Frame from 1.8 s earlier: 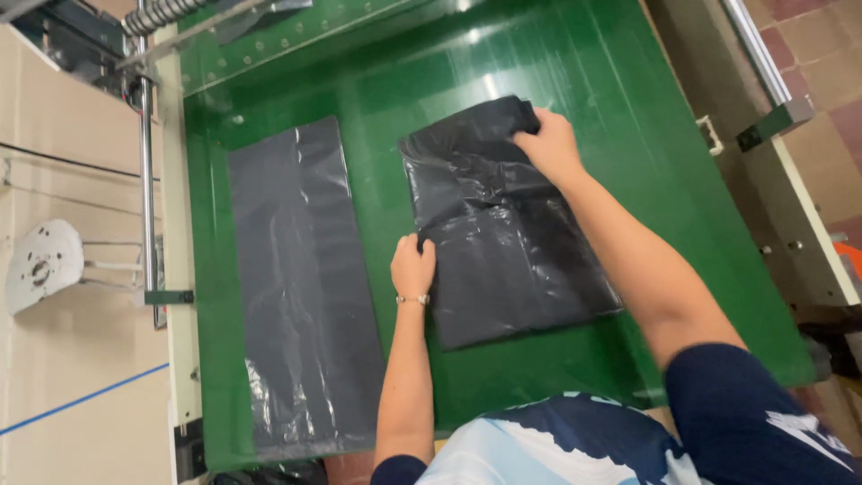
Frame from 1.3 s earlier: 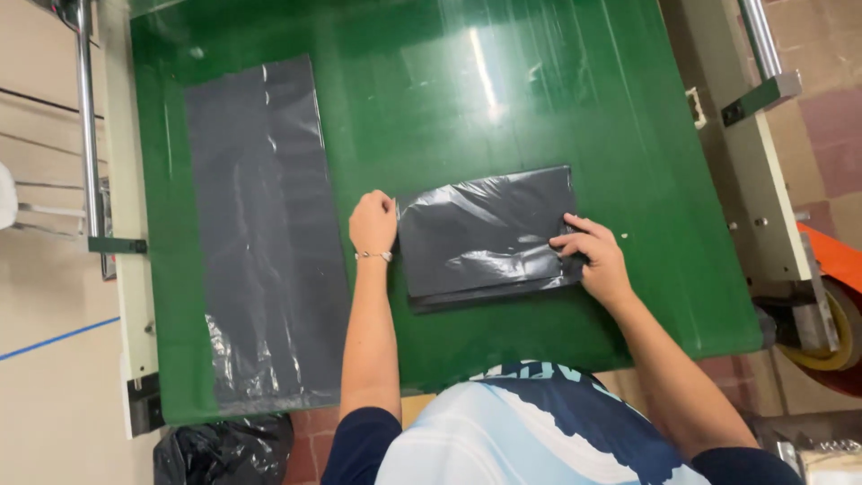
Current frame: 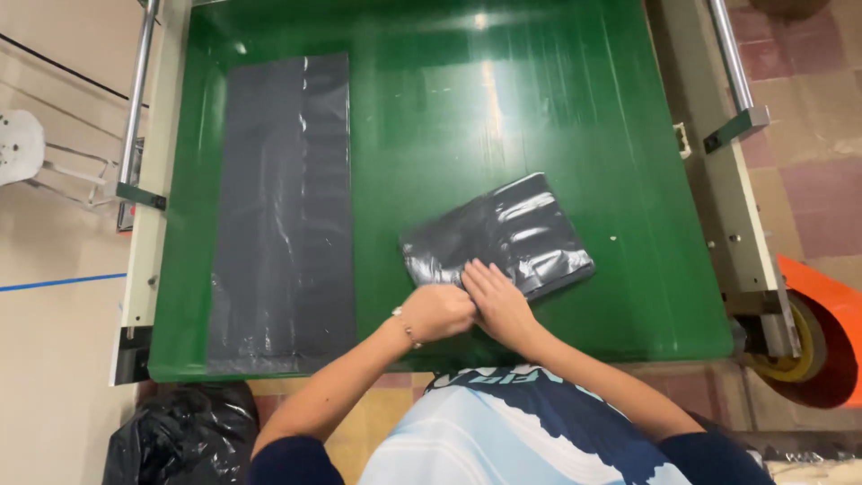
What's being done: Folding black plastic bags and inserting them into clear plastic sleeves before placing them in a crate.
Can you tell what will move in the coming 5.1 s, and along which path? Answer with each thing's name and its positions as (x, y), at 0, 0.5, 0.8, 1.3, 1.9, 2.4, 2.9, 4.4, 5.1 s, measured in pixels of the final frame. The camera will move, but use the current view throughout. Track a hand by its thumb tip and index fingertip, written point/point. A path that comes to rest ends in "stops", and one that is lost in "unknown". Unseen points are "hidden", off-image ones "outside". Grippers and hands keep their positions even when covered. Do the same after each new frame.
black plastic bag: (496, 242) (537, 259) (537, 256) (527, 260) stops
black plastic bag: (283, 216) (283, 216) (283, 216) (302, 223) (288, 217) (286, 201) (293, 218) (296, 220) (327, 197)
left hand: (473, 316)/(465, 312) (487, 233)/(478, 241) (491, 236)/(469, 232) (355, 341)/(314, 304) (326, 351)/(304, 330) (283, 320)/(281, 317) (322, 355)/(306, 326) (179, 309)/(175, 297) (227, 235)/(223, 236)
right hand: (470, 320)/(465, 275) (565, 284)/(556, 293) (590, 289)/(588, 293) (385, 319)/(371, 301) (344, 314)/(337, 291) (309, 304)/(283, 274) (336, 316)/(338, 306) (332, 292)/(333, 277) (315, 158)/(344, 146)

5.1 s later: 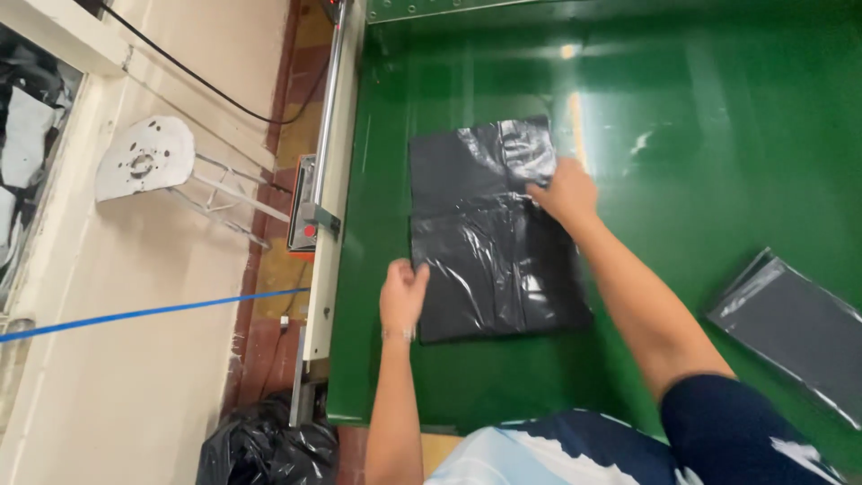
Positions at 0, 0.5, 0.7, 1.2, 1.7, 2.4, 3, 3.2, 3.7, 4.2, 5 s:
black plastic bag: (496, 232) (491, 229) (494, 238) (495, 237) (498, 238) (504, 293) (504, 298) (503, 299) (493, 291) (534, 330) (540, 314)
left hand: (426, 271)/(412, 270) (427, 334)/(419, 337) (430, 345)/(424, 346) (539, 313)/(523, 267) (458, 252)/(480, 249) (450, 252)/(434, 230) (457, 254)/(450, 251) (450, 268)/(435, 238) (458, 355)/(441, 302) (516, 352)/(521, 356) (521, 289)/(505, 276)
right hand: (528, 196)/(563, 184) (577, 308)/(588, 310) (588, 313)/(596, 314) (525, 185)/(563, 162) (519, 156)/(525, 147) (583, 288)/(566, 292) (544, 242)/(545, 230) (520, 252)/(520, 225) (523, 290)/(538, 246) (535, 419)/(509, 390) (580, 350)/(574, 352)

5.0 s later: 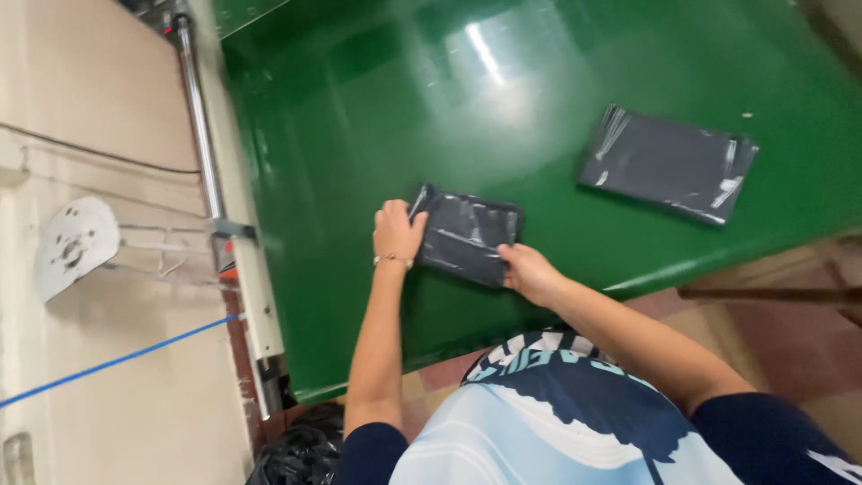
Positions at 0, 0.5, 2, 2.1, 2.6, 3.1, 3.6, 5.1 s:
black plastic bag: (466, 236) (595, 176) (654, 164) (646, 178) (619, 156) (619, 156) (619, 156) (651, 184)
clear plastic sleeve: hidden hidden hidden hidden outside outside outside (462, 210)
left hand: (424, 215)/(407, 210) (566, 158)/(549, 129) (711, 223)/(705, 225) (685, 235)/(688, 235) (811, 276)/(803, 268) outside outside (666, 130)/(675, 103)
right hand: (495, 248)/(493, 252) (666, 173)/(692, 150) (686, 157)/(712, 121) (686, 164)/(722, 116) outside outside outside (659, 197)/(719, 165)

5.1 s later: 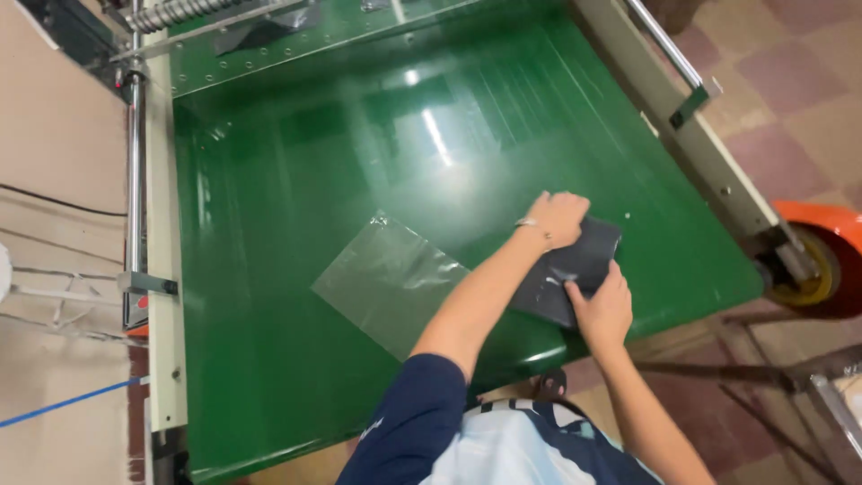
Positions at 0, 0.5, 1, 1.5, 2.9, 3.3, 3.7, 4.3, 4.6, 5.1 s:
black plastic bag: (566, 269) (581, 281) (562, 310) (499, 354) (447, 338) (450, 338) (465, 306) (633, 447) outside outside
clear plastic sleeve: (393, 283) (393, 283) (398, 275) (394, 269) (405, 266) (440, 322) (465, 306) (677, 463) outside outside
left hand: (576, 225)/(582, 204) (600, 234)/(608, 217) (444, 316)/(430, 306) (427, 293)/(426, 295) (385, 330)/(381, 336) (420, 394)/(411, 387) (396, 339)/(384, 354) (714, 471)/(690, 449) outside outside
right hand: (569, 284)/(614, 261) (601, 279)/(641, 251) (584, 298)/(583, 299) (524, 338)/(517, 330) (466, 288)/(469, 297) (500, 338)/(512, 349) (539, 276)/(546, 293) outside/(709, 458) outside outside

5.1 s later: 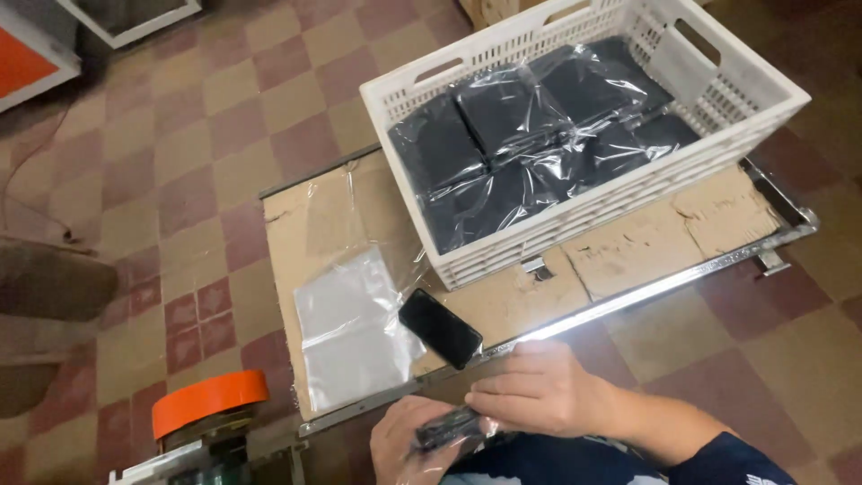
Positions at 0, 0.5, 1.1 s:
black plastic bag: (447, 430) (523, 221) (629, 119)
clear plastic sleeve: (447, 434) (515, 233) (626, 115)
left hand: (470, 430)/(450, 411) (503, 283)/(489, 268) (580, 163)/(583, 163)
right hand: (478, 426)/(472, 400) (644, 293)/(544, 255) (631, 126)/(636, 118)

